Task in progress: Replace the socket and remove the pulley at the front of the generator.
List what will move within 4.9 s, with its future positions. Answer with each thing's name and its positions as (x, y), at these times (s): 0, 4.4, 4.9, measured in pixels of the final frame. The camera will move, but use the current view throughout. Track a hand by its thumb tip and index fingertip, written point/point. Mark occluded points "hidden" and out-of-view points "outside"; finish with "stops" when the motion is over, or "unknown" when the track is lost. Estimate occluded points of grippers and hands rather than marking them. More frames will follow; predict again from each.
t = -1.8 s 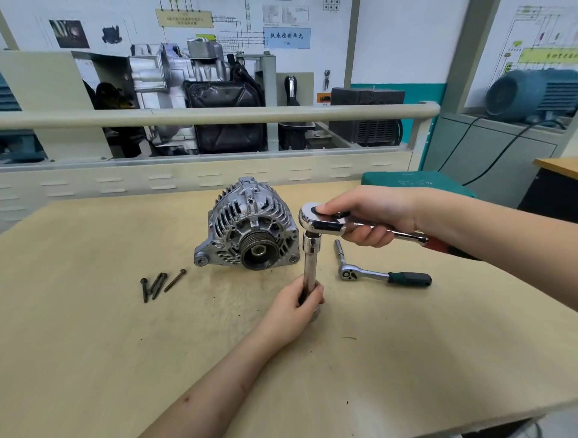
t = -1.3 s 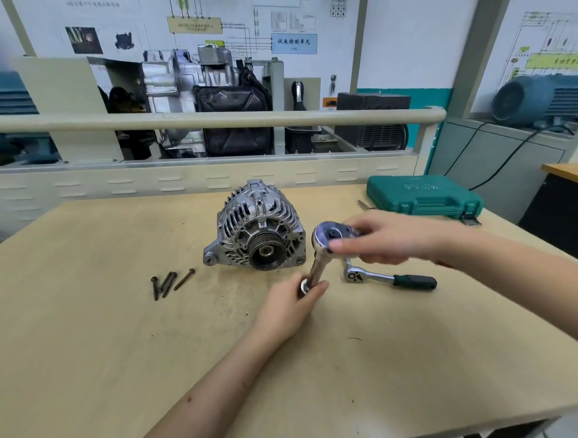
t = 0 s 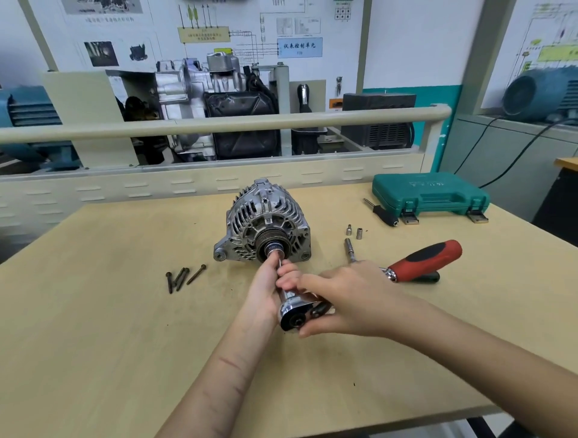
large ratchet wrench with red handle: (388, 275) (343, 224) (331, 223)
right hand: (297, 339)/(287, 285) (312, 224)/(309, 241) (303, 320)/(308, 285)

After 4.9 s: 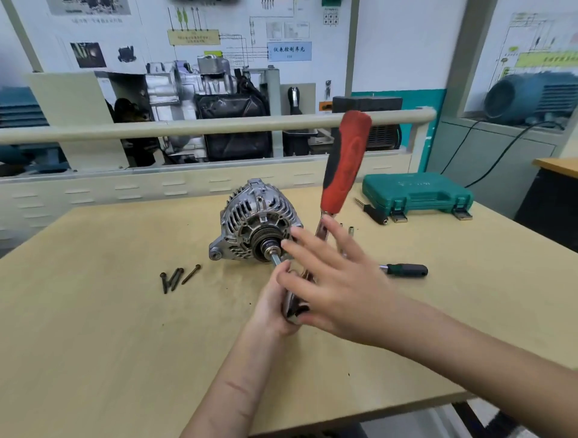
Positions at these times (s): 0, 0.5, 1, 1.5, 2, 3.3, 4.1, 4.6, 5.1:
large ratchet wrench with red handle: (325, 219) (386, 272) (484, 261) (454, 260) (433, 252) stops
chrome extension bar with socket: hidden (280, 274) (282, 274) (287, 275) (286, 273) (295, 265) (300, 272) (299, 269) (300, 267)
slotted metal rear housing: (256, 191) (256, 191) (256, 191) (256, 191) (256, 191) (243, 196) stops
right hand: (300, 313)/(304, 280) (320, 383)/(324, 344) (388, 236)/(398, 237) (381, 232)/(377, 222) (298, 283)/(288, 311) (294, 277)/(290, 262) (299, 261)/(291, 272) (295, 272)/(283, 257) (298, 264)/(297, 265)

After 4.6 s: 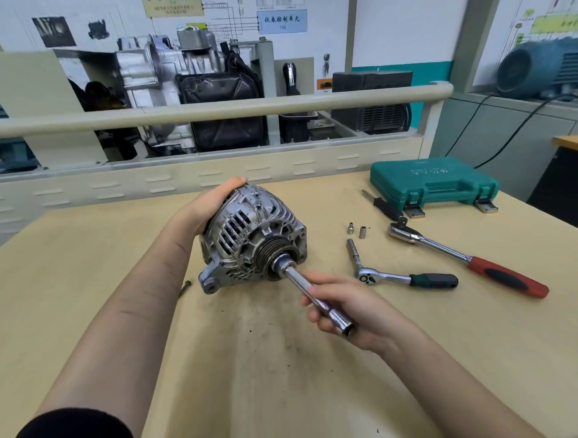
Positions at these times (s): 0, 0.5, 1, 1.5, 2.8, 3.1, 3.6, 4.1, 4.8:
chrome extension bar with socket: (309, 291) (309, 286) (307, 285) (303, 282) (291, 270) (298, 279) (311, 297) (305, 293) (314, 284)
right hand: (304, 296)/(288, 276) (307, 284)/(305, 284) (297, 280)/(299, 279) (284, 276)/(297, 281) (279, 264)/(291, 254) (289, 281)/(288, 268) (317, 280)/(300, 309) (310, 291)/(315, 314) (313, 288)/(318, 281)

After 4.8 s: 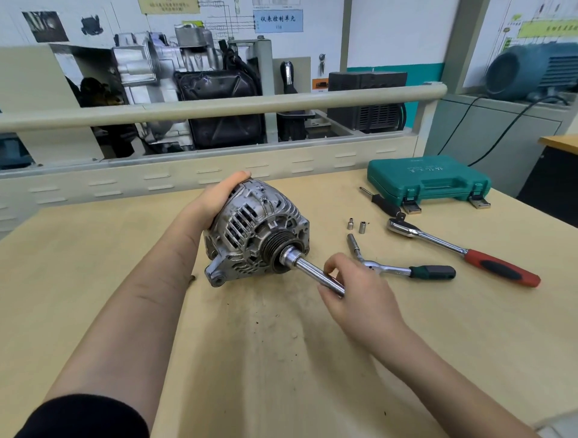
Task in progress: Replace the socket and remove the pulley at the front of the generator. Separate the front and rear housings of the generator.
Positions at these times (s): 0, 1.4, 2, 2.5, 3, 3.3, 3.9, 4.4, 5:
chrome extension bar with socket: (320, 275) (326, 300) (258, 264) (381, 211) (389, 227) (382, 231) (386, 235) stops
generator body with front housing and rotor: (259, 232) (260, 232) (256, 233) (256, 233) (256, 233) (256, 233) (256, 233) (271, 232) (262, 233)
black grooved pulley: (283, 250) (284, 255) (284, 255) (284, 255) (284, 255) (284, 255) (282, 248) (303, 281) (180, 327)
silver hex nut: hidden (292, 267) (217, 300) (188, 309) (186, 313) (185, 312) hidden hidden hidden
left hand: (255, 173)/(257, 198) (229, 170)/(227, 179) (217, 277)/(238, 285) (198, 306)/(190, 299) (194, 318)/(190, 309) (193, 315)/(189, 305) (243, 241)/(219, 198) (257, 222)/(244, 192) (195, 339)/(184, 299)
right hand: (318, 280)/(323, 273) (324, 326)/(333, 312) (274, 244)/(261, 246) (385, 225)/(383, 219) (395, 233)/(393, 227) (393, 235)/(390, 233) (259, 246)/(290, 232) (280, 283)/(305, 261) (212, 306)/(215, 255)

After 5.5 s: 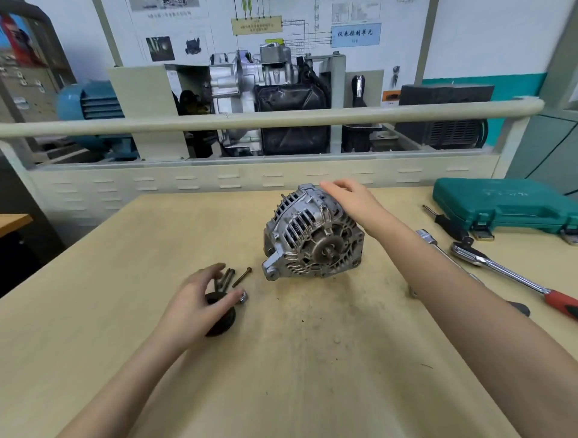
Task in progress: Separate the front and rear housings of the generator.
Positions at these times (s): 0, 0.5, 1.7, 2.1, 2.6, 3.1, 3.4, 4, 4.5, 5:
generator body with front housing and rotor: (316, 237) (315, 240) (319, 237) (338, 272) (332, 266) (326, 255) (351, 279) (315, 273) (320, 275) (320, 274)
slotted metal rear housing: (296, 200) (298, 204) (342, 203) (380, 271) (378, 264) (377, 260) (370, 219) (359, 227) (330, 212) (322, 216)
left hand: (243, 288)/(227, 259) (281, 279)/(274, 276) (317, 172)/(308, 184) (382, 222)/(362, 236) (370, 219)/(364, 229) (364, 216)/(356, 235) (377, 304)/(358, 333) (263, 253)/(273, 244) (268, 265)/(278, 248) (265, 266)/(277, 248)
right hand: (318, 180)/(323, 186) (335, 201)/(316, 218) (361, 220)/(359, 209) (373, 225)/(383, 218) (329, 187)/(351, 199) (329, 183)/(352, 194) (366, 168)/(390, 183) (360, 172)/(374, 193) (373, 197)/(363, 213) (353, 227)/(358, 232)

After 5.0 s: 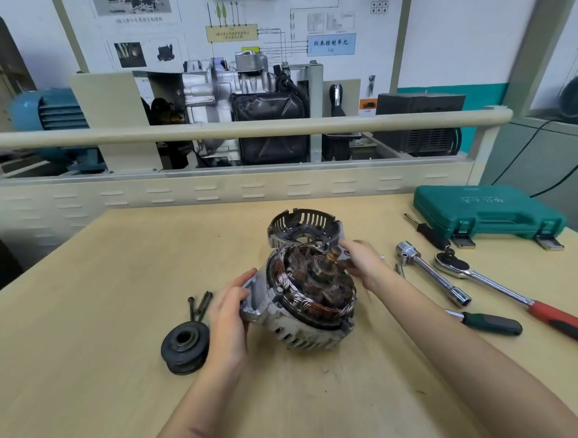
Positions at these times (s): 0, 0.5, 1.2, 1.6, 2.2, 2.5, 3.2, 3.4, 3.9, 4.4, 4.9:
generator body with front housing and rotor: (305, 296) (305, 297) (318, 310) (340, 295) (349, 294) (353, 296) (317, 306) (316, 307) (323, 307) (332, 304) (321, 301)
left hand: (245, 291)/(258, 270) (244, 284)/(258, 263) (259, 307)/(270, 281) (286, 262)/(291, 250) (355, 316)/(341, 234) (360, 332)/(346, 242) (322, 364)/(283, 261) (321, 363)/(289, 262) (322, 359)/(299, 254) (323, 343)/(317, 259) (307, 320)/(305, 265)
right hand: (337, 241)/(343, 245) (322, 337)/(332, 263) (344, 360)/(352, 264) (362, 337)/(376, 267) (357, 321)/(366, 268) (356, 322)/(371, 268) (341, 349)/(327, 249) (339, 349)/(324, 255) (353, 348)/(334, 255) (363, 325)/(340, 259) (348, 285)/(334, 251)

